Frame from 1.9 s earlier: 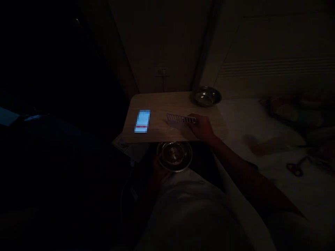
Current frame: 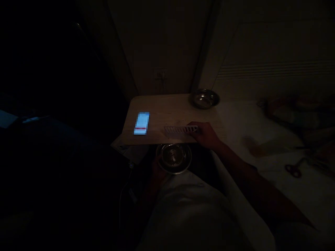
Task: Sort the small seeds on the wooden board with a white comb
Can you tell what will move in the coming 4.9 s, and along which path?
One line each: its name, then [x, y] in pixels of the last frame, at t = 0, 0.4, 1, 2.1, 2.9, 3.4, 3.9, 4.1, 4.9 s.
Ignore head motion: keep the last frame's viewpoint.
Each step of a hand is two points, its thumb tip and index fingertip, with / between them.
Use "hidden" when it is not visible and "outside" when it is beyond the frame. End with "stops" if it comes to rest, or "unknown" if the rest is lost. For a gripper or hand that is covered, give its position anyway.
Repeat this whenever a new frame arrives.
white comb: [181, 130] [182, 131] [182, 134] [172, 122] [171, 121] [170, 124] [170, 125] [169, 127] [171, 135]
right hand: [188, 133]/[186, 131] [189, 135]/[188, 133] [190, 137]/[188, 135] [179, 124]/[177, 122] [177, 123]/[175, 121] [177, 125]/[174, 123] [176, 127]/[173, 124] [176, 128]/[173, 126] [179, 136]/[176, 134]

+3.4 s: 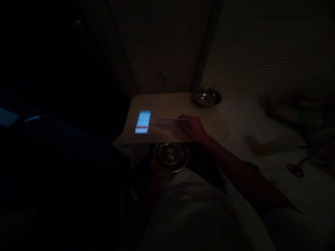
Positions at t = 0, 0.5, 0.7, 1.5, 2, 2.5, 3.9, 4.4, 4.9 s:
white comb: [172, 123] [171, 124] [171, 126] [172, 134] [209, 116] [200, 118] [207, 120] stops
steel bowl: [172, 155] [171, 155] [172, 155] [171, 155] [173, 156] [176, 155] [178, 156] [182, 156] [187, 157]
left hand: [156, 153]/[159, 149] [156, 153]/[160, 150] [156, 153]/[160, 150] [154, 152]/[159, 148] [159, 154]/[162, 151] [162, 153]/[166, 150] [166, 155]/[168, 151] unknown
right hand: [179, 124]/[175, 122] [178, 126]/[175, 123] [178, 127]/[174, 125] [180, 135]/[178, 133] [214, 120]/[214, 118] [205, 121]/[203, 119] [213, 123]/[211, 121] stops

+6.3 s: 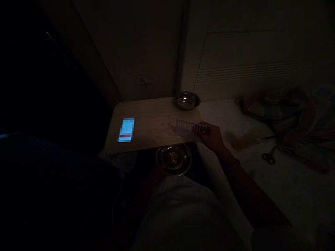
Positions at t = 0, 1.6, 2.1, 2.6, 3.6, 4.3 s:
white comb: [191, 128] [188, 136] [187, 125] [183, 126] [181, 130] [180, 134]
right hand: [196, 131]/[195, 130] [194, 137]/[193, 136] [192, 129]/[191, 127] [189, 129]/[188, 128] [189, 133]/[187, 132] [188, 137]/[185, 135]

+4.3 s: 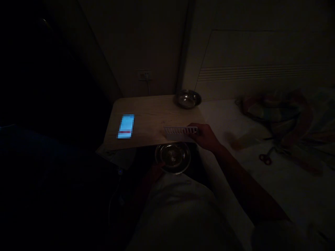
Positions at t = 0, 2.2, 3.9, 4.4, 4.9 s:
white comb: [181, 132] [174, 115] [179, 118] stops
left hand: [166, 163]/[168, 151] [162, 163]/[163, 157] [163, 163]/[162, 158] [162, 159]/[163, 156] [161, 168]/[157, 160]
right hand: [188, 135]/[186, 133] [179, 117]/[177, 115] [185, 119]/[183, 117] [184, 119]/[182, 117] [181, 120]/[180, 118]

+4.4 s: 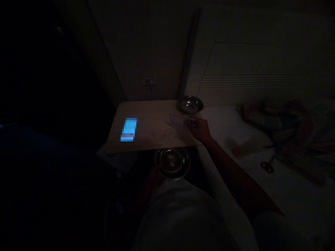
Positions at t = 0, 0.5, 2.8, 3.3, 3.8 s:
white comb: [182, 121] [180, 123] [177, 137] [183, 135] [180, 137]
left hand: [163, 163]/[164, 160] [162, 172]/[158, 164] [155, 161]/[158, 157] unknown
right hand: [187, 124]/[185, 122] [184, 126]/[183, 123] [183, 141]/[182, 139] [188, 140]/[188, 138] [186, 141]/[186, 140]

